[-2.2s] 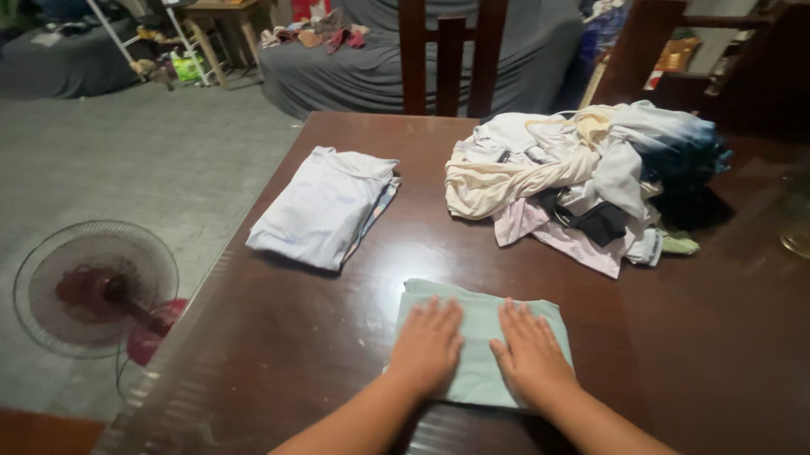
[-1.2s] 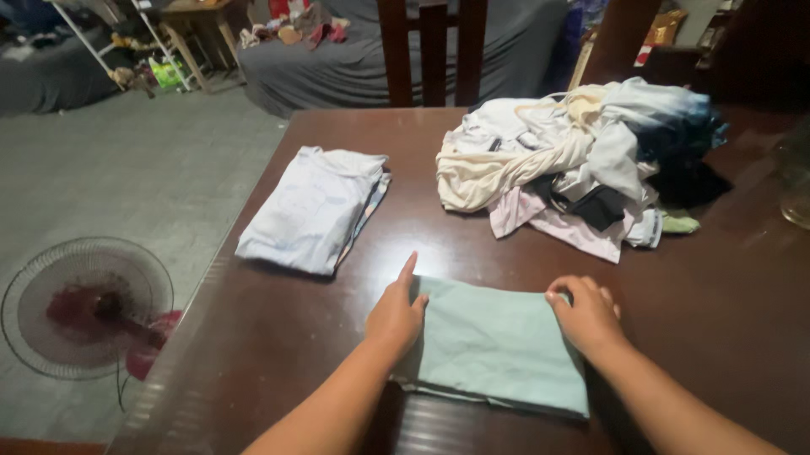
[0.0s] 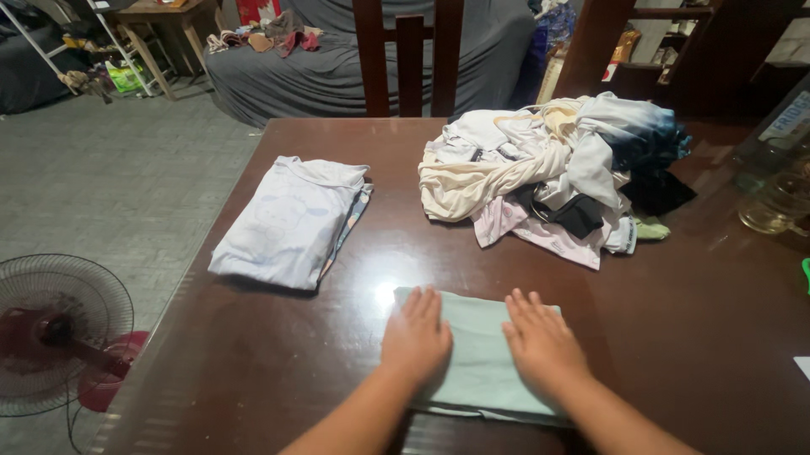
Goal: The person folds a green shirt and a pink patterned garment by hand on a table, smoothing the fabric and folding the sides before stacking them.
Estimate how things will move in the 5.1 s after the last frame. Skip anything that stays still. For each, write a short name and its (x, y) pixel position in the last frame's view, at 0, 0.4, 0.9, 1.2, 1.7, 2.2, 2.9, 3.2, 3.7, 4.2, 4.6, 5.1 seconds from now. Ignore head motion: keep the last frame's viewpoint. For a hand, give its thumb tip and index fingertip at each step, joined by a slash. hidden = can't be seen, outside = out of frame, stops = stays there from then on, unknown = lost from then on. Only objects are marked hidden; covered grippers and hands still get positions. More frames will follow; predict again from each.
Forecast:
light green shirt: (478, 354) (478, 354) (487, 353) (461, 346) (471, 315) (452, 323) (276, 130) (285, 208) stops
pink patterned garment: (542, 234) (542, 234) (542, 234) (542, 234) (542, 234) (542, 234) (542, 234) (542, 234) (542, 234) (505, 218) (528, 198) (468, 266)
left hand: (448, 323)/(435, 290) (462, 356)/(458, 313) (464, 369)/(469, 327) (504, 321)/(488, 316) (453, 271)/(477, 275) (376, 320)/(420, 311) (246, 134)/(267, 118) (251, 241)/(260, 241) (270, 267)/(264, 265) (373, 314)/(372, 304) (406, 322)/(407, 312) (431, 249)/(461, 255)
right hand: (508, 328)/(512, 299) (564, 302)/(568, 304) (548, 315)/(572, 300) (508, 317)/(532, 272) (519, 377)/(476, 392) (530, 250)/(483, 249) (476, 267)/(475, 252) (555, 214)/(565, 192) (544, 214)/(558, 193) (512, 244)/(511, 222) (548, 127)/(546, 131) (448, 282)/(415, 265)

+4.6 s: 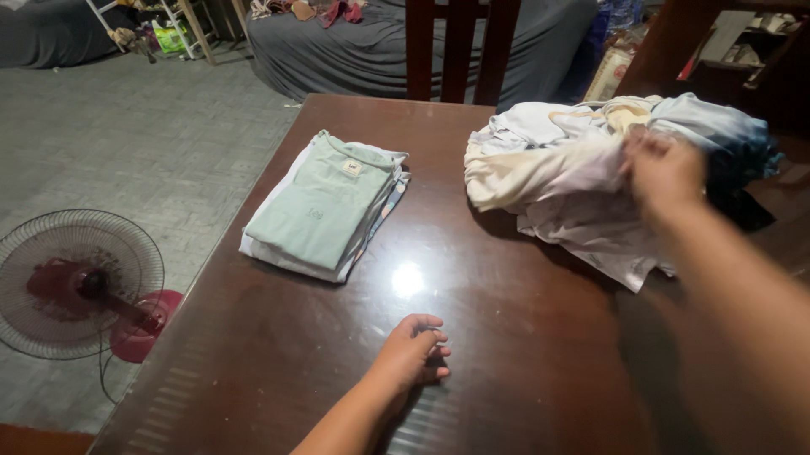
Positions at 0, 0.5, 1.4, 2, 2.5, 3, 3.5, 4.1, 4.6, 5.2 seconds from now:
pink patterned garment: (589, 215) (521, 291) (515, 326) (518, 352) (537, 313) (552, 194) (507, 290) (489, 383) (500, 382) (504, 393)
left hand: (438, 336)/(439, 325) (481, 267)/(511, 275) (381, 350)/(363, 309) (398, 360)/(414, 336) (317, 291)/(329, 262) (295, 153)/(297, 57) (389, 327)/(390, 315) (404, 324)/(402, 294) (361, 338)/(357, 339) (398, 289)/(397, 275)
right hand: (626, 137)/(622, 142) (502, 314)/(464, 286) (574, 451)/(555, 412) outside (800, 327)/(757, 310) (723, 129)/(689, 113) (582, 288)/(569, 268) (564, 322)/(574, 301) (722, 333)/(727, 324) (624, 334)/(623, 319)

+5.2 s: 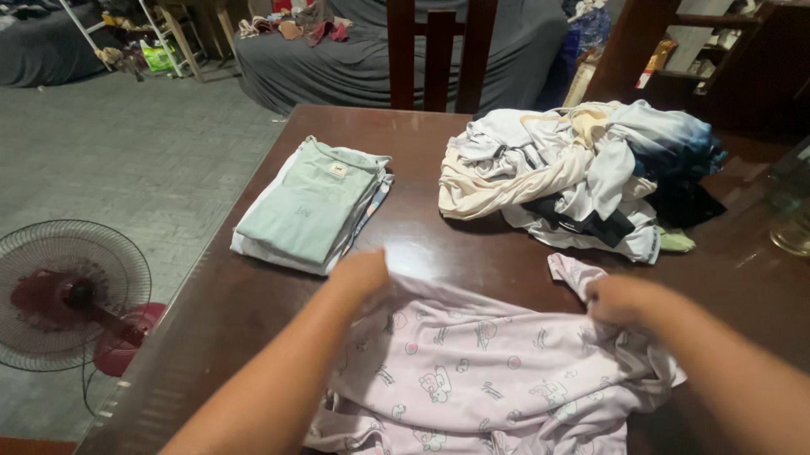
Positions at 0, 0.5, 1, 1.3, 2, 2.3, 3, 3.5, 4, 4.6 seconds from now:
pink patterned garment: (481, 373) (477, 340) (482, 349) (479, 347) (512, 324) (539, 334) (587, 354) (581, 373) (557, 335) (500, 228)
left hand: (380, 278)/(379, 267) (389, 234)/(364, 191) outside/(397, 429) outside/(383, 435) (518, 395)/(531, 369) (451, 359)/(468, 312) (502, 349)/(515, 342) (511, 407)/(516, 396) (433, 221)/(462, 229) (391, 256)/(369, 215)
right hand: (587, 313)/(587, 300) (590, 270)/(607, 227) (682, 438)/(670, 428) (567, 450)/(568, 404) (525, 366)/(521, 349) (622, 413)/(591, 402) (522, 342)/(504, 343) (576, 420)/(537, 400) (605, 283)/(594, 262) (700, 277)/(704, 246)

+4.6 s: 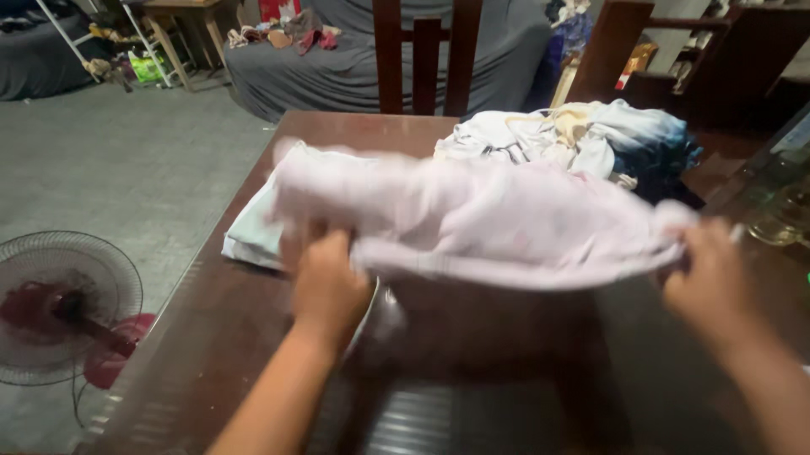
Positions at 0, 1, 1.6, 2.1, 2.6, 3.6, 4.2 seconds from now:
pink patterned garment: (481, 225) (478, 355) (504, 350) (510, 351) (508, 330) (505, 347) (504, 352)
left hand: (375, 253)/(353, 214) (368, 281)/(375, 277) (353, 247)/(349, 241) (400, 232)/(389, 228) (424, 247)/(410, 211) (349, 377)/(308, 353) (417, 369)/(416, 347)
right hand: (671, 266)/(673, 237) (577, 322)/(589, 302) (676, 301)/(699, 278) (599, 277)/(604, 267) (542, 272)/(544, 246) (682, 403)/(710, 413) (580, 376)/(573, 349)

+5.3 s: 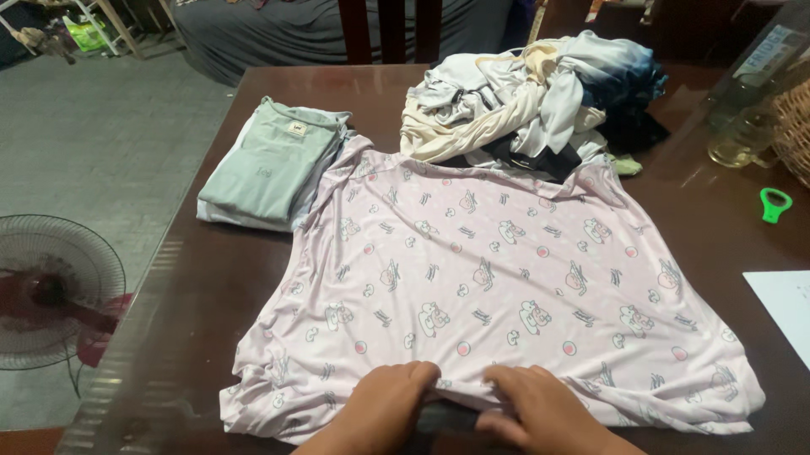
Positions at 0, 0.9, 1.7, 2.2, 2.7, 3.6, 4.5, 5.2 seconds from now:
pink patterned garment: (487, 291) (489, 306) (489, 294) (482, 286) (490, 282) (498, 285) (492, 267) (496, 284)
left hand: (424, 398)/(427, 387) (376, 434)/(387, 425) (331, 420)/(325, 396) (418, 266)/(417, 234) (416, 181)/(423, 156) (416, 214)/(410, 188) (414, 215)/(409, 187) (500, 289)/(499, 251)
right hand: (489, 405)/(496, 388) (737, 438)/(720, 430) (695, 334)/(696, 310) (515, 255)/(500, 237) (553, 195)/(553, 182) (621, 192)/(627, 167) (529, 245)/(521, 220) (681, 313)/(705, 329)

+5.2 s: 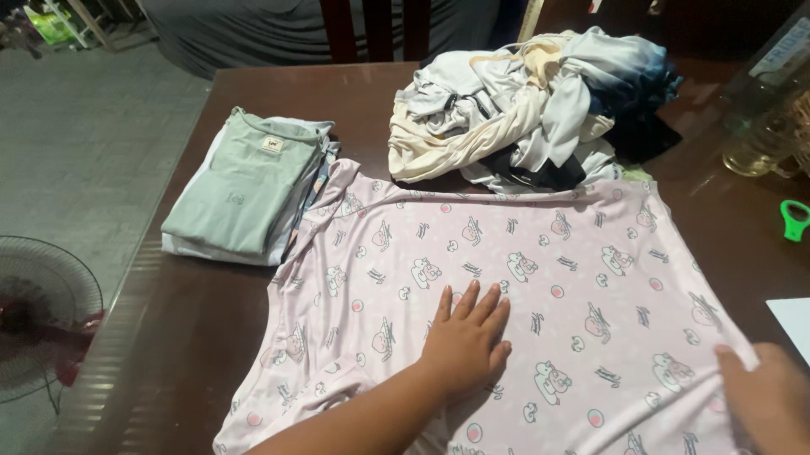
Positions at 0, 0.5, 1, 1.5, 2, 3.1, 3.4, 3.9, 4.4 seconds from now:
pink patterned garment: (500, 316) (504, 318) (494, 333) (485, 334) (490, 345) (495, 329) (491, 323) stops
left hand: (506, 346)/(504, 299) (493, 358)/(490, 310) (386, 318)/(377, 292) (298, 319)/(286, 291) (368, 387)/(366, 347) (283, 346)/(296, 326) (302, 279)/(315, 261) (248, 360)/(222, 366) (239, 349)/(235, 355)
right hand: (707, 357)/(733, 373) (730, 411)/(746, 372) (596, 344)/(587, 319) (605, 320)/(612, 287) (498, 433)/(494, 415) (742, 380)/(726, 370) (737, 294)/(719, 302) (732, 312)/(750, 304) (727, 331)/(763, 316)

